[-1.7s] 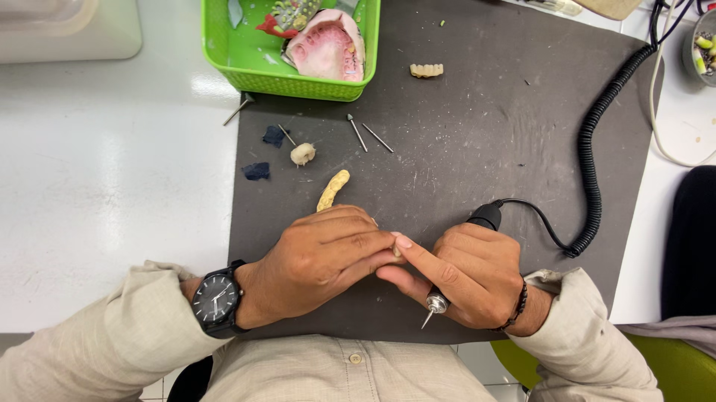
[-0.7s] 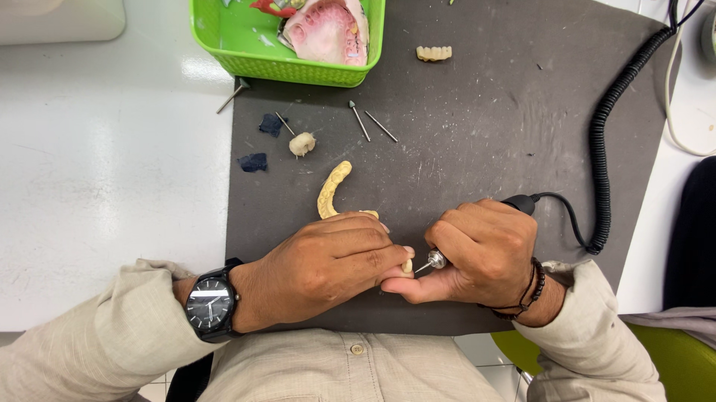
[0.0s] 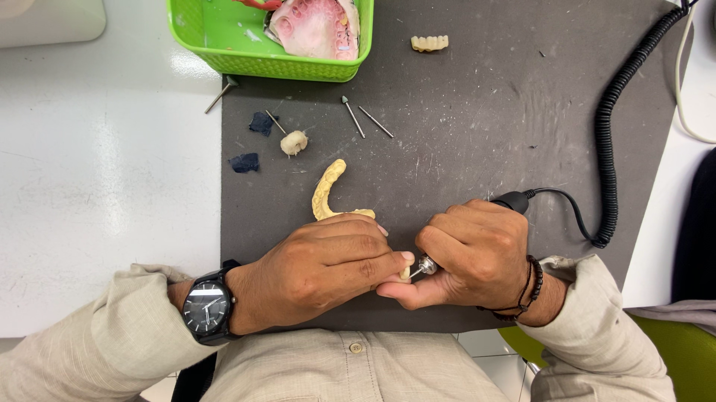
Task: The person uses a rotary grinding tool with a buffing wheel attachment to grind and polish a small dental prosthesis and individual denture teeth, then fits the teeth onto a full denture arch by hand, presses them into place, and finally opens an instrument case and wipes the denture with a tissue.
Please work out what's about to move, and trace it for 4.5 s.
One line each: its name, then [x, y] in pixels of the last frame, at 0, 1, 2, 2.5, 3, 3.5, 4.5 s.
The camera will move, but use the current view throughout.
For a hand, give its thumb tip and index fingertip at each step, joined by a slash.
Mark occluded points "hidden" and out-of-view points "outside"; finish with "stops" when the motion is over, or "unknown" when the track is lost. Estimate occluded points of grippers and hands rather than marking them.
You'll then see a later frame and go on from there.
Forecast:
black corded rotary handpiece: [472, 230] [474, 228] [472, 248] [475, 256] [480, 233] [469, 232] [474, 227]
small ivory denture tooth: [405, 271] [404, 271] [398, 251] [398, 248] [403, 267] stops
thin pointed metal bur: [415, 274] [417, 270] [434, 331] [442, 347] [424, 280] [409, 274] [416, 266]
left hand: [391, 282]/[408, 256] [394, 276]/[411, 252] [390, 268]/[392, 237] [388, 271]/[393, 240] [391, 287]/[404, 256] stops
right hand: [375, 292]/[442, 258] [378, 290]/[447, 256] [387, 275]/[404, 245] [386, 280]/[408, 264] [374, 295]/[445, 261] [367, 301]/[442, 267] [369, 294]/[439, 249]

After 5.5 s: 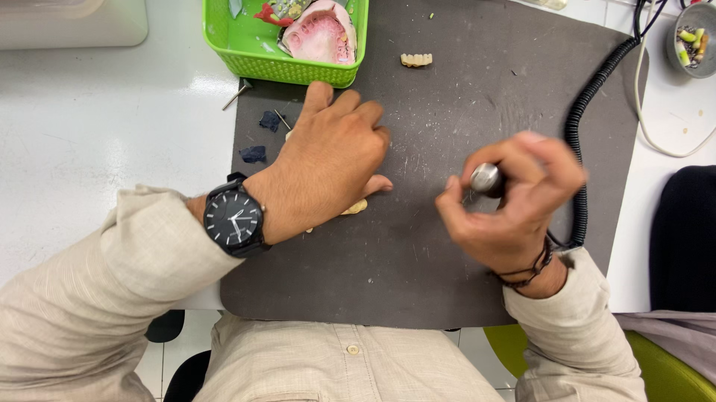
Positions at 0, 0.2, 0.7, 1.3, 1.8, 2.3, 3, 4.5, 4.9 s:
black corded rotary handpiece: [491, 184] [514, 162] [471, 155] [449, 192] [387, 219] [409, 182] [381, 244] [378, 218] [415, 168]
thin pointed metal bur: [500, 141] [529, 124] hidden hidden [294, 235] [317, 191] [327, 227] [296, 226] [190, 121]
left hand: [382, 188]/[366, 148] [495, 195]/[513, 138] [552, 172]/[533, 152] [436, 202]/[441, 141] [273, 243]/[273, 223] [217, 197]/[209, 178] [420, 251]/[430, 247] [274, 238]/[279, 219] [185, 121]/[182, 118]
right hand: [457, 174]/[517, 148] [484, 150]/[593, 146] [464, 169]/[481, 126] [447, 222]/[441, 222] [379, 247]/[413, 205] [399, 204]/[438, 175] [396, 276]/[369, 236] [370, 243]/[394, 203] [398, 189]/[430, 162]

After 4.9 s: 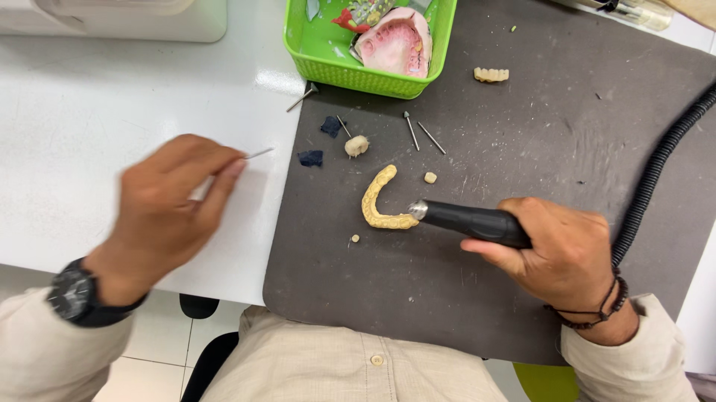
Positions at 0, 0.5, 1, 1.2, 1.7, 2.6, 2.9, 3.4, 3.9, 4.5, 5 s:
black corded rotary handpiece: [490, 224] [495, 218] [522, 237] [520, 239] [521, 241] [527, 242] [535, 244] [551, 256] [551, 264] [701, 212] [626, 259]
small ivory denture tooth: [430, 178] [430, 178] [430, 178] [430, 178] [430, 178] [430, 178] [430, 178] [430, 178] hidden hidden [443, 215]
thin pointed metal bur: [257, 154] [285, 146] [311, 138] stops
cream buffing wheel on metal shank: [356, 145] [366, 175] [379, 210] [379, 209] [383, 206] [395, 212] [410, 202] [494, 186] [528, 194] outside [609, 202]
left hand: [253, 157]/[251, 152] [376, 172]/[405, 147] [407, 225]/[423, 199] [411, 228]/[424, 203] [410, 226]/[426, 206] [444, 235]/[461, 213] [488, 261]/[484, 185] [519, 292]/[520, 153] [540, 290]/[545, 223] [460, 204]/[467, 196] [499, 245]/[515, 218]
right hand: [467, 246]/[509, 219] [471, 241]/[509, 216] [495, 262]/[523, 231] [494, 262]/[524, 236] [493, 264]/[525, 236] [499, 265]/[530, 235] [503, 265]/[533, 237] [570, 290]/[527, 278] [597, 296]/[516, 278] outside/[623, 211] [577, 255]/[595, 237]

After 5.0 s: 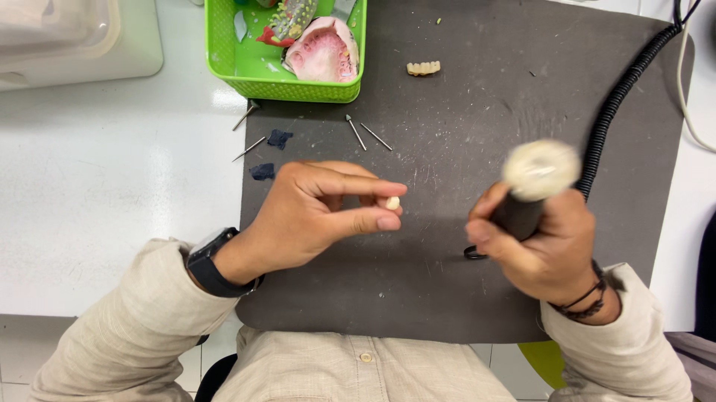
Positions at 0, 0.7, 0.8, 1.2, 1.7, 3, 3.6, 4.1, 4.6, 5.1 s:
black corded rotary handpiece: [517, 218] [497, 219] [498, 225] [514, 214] [496, 200] [491, 199] [516, 198] [575, 134] [637, 67] [491, 214]
small ivory denture tooth: [393, 203] [405, 216] [407, 222] [414, 237] [411, 241] hidden [406, 225] [389, 239] [389, 223] [398, 248]
cream buffing wheel on metal shank: [540, 169] [466, 228] [466, 230] [458, 253] [433, 243] [432, 242] [479, 214] [540, 124] [607, 24] [427, 262]
left hand: [389, 220]/[403, 193] [402, 230]/[405, 207] [402, 237]/[407, 212] [406, 247]/[413, 225] [400, 246]/[408, 228] unknown
right hand: [475, 221]/[490, 201] [459, 210]/[469, 193] [449, 212]/[464, 191] [440, 251]/[472, 224] [391, 259]/[466, 227] [389, 258]/[466, 227] [429, 206]/[487, 184] [572, 16]/[613, 17] [603, 75]/[624, 65] [390, 270]/[451, 238]

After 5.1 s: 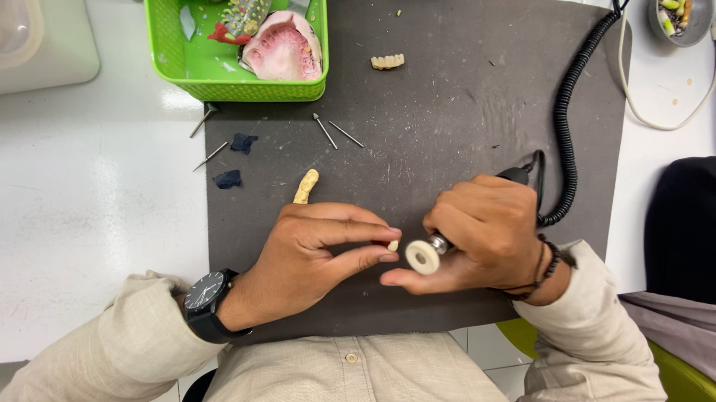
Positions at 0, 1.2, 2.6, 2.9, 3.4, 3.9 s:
black corded rotary handpiece: [479, 205] [465, 199] [455, 209] [468, 202] [466, 205] [476, 199]
cream buffing wheel on metal shank: [422, 257] [407, 251] [418, 260] [421, 252] [414, 261] [434, 257]
right hand: [387, 268]/[443, 231] [371, 273]/[442, 234] [373, 273]/[429, 236] [377, 283]/[445, 233] [374, 285]/[441, 239] [387, 274]/[447, 231]

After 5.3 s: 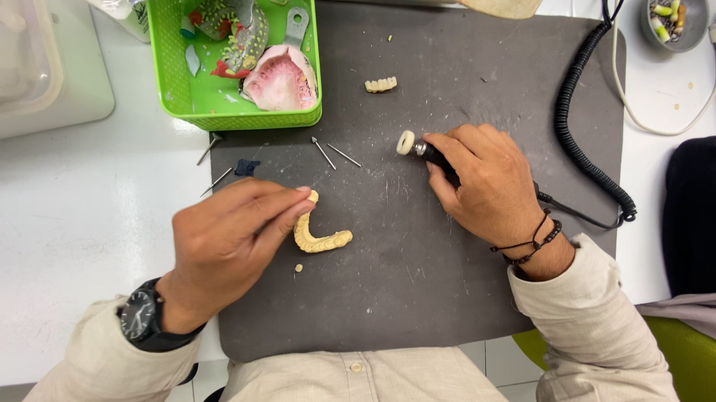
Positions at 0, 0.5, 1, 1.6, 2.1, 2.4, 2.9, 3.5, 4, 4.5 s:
black corded rotary handpiece: [470, 173] [459, 160] [454, 160] [460, 161] [463, 160] [479, 159] [485, 185] [487, 191] [469, 181] [472, 179]
cream buffing wheel on metal shank: [406, 143] [397, 136] [388, 141] [390, 140] [395, 145] [410, 126] [489, 110] [503, 98] [468, 98] [468, 97]
left hand: [306, 207]/[303, 187] [303, 198]/[304, 179] [323, 226]/[315, 217] [320, 217]/[315, 208] [335, 208]/[340, 190] [345, 209]/[346, 182] [509, 221]/[488, 196] [573, 238]/[516, 262] [519, 181]/[502, 227] [509, 165]/[505, 202]
right hand: [432, 164]/[427, 138] [423, 157]/[415, 130] [410, 167]/[409, 135] [395, 157]/[396, 138] [421, 170]/[430, 139] [442, 173]/[461, 141] [449, 203]/[465, 178] [448, 241]/[469, 250] [439, 216]/[448, 223] [436, 209]/[447, 204]

